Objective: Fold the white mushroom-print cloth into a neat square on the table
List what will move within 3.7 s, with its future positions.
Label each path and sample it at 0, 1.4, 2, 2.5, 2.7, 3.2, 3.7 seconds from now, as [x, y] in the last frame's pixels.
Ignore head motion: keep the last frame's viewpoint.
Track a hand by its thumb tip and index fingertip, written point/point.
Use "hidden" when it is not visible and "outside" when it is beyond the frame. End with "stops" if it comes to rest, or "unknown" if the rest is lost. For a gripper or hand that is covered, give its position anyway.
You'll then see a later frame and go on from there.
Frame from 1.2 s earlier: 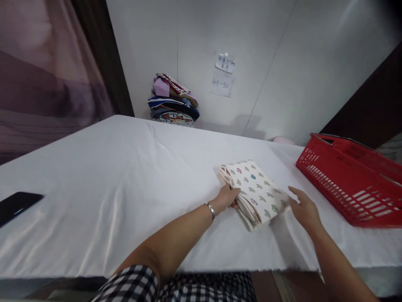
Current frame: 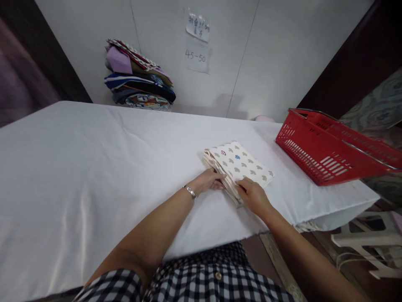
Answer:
left hand: [228, 177]/[226, 174] [228, 177]/[226, 174] [227, 176]/[227, 178] [215, 167]/[218, 166] [213, 168]/[215, 165] [217, 169]/[216, 171] unknown
right hand: [239, 185]/[236, 187] [238, 187]/[237, 188] [238, 190]/[236, 188] [239, 190]/[231, 177] [241, 188]/[232, 176] [243, 182]/[237, 171] [240, 186]/[228, 169]

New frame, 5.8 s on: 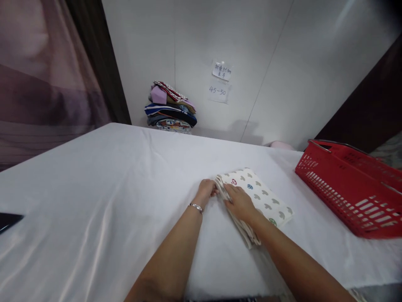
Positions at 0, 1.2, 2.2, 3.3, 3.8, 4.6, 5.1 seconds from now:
white mushroom-print cloth: [254, 200] [255, 199] [254, 199] [250, 197] [222, 186] stops
right hand: [227, 200]/[223, 185] [225, 192]/[226, 175] [221, 179]/[220, 181] [245, 229]/[237, 210] [241, 211]/[231, 200] [240, 207]/[235, 204] [241, 210]/[236, 205]

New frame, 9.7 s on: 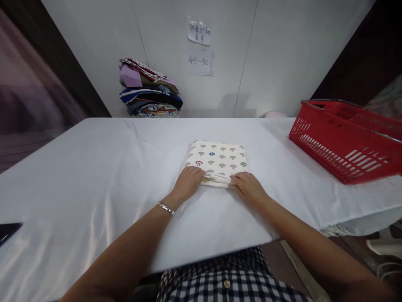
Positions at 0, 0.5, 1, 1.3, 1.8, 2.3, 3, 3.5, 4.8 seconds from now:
left hand: [203, 177]/[205, 176] [202, 178]/[208, 174] [202, 182]/[205, 175] [202, 179]/[204, 176] [203, 180]/[205, 175] [203, 177]/[207, 174] [204, 178]/[211, 172] [211, 180]/[218, 177] [211, 185]/[223, 181]
right hand: [236, 185]/[230, 181] [241, 183]/[232, 178] [234, 189]/[230, 179] [231, 185]/[229, 179] [231, 184]/[227, 179] [235, 177]/[229, 174] [234, 182]/[229, 179] [232, 183]/[222, 179] [191, 155]/[192, 143]

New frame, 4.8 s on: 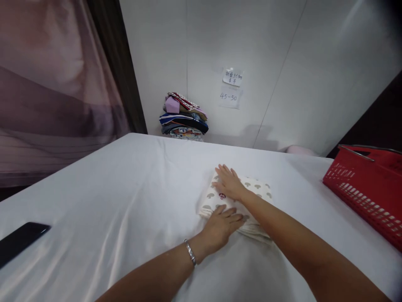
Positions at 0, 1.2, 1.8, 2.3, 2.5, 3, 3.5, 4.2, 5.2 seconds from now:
left hand: [231, 226]/[246, 223] [235, 227]/[244, 227] [228, 222]/[246, 221] [225, 219]/[243, 214] [226, 217]/[241, 210] [225, 217]/[243, 211] [235, 222]/[243, 212] [238, 221]/[240, 219] [237, 221]/[240, 216]
right hand: [214, 184]/[216, 171] [196, 200]/[196, 190] [244, 204]/[244, 190] [280, 236]/[277, 220] [280, 231]/[275, 219] [273, 226]/[266, 223] [269, 228]/[262, 221] [270, 236]/[263, 227] [273, 240]/[267, 226]

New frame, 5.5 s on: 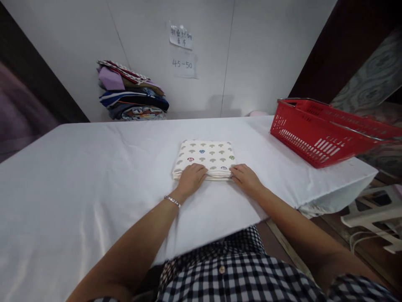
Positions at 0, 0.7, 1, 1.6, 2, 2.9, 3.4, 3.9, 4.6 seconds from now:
right hand: [233, 177]/[228, 171] [231, 177]/[226, 171] [230, 174]/[225, 171] [221, 171]/[217, 167] [222, 171]/[218, 168] [221, 173]/[217, 171] [214, 191]/[205, 187] [210, 188]/[209, 173] [214, 183]/[210, 170]

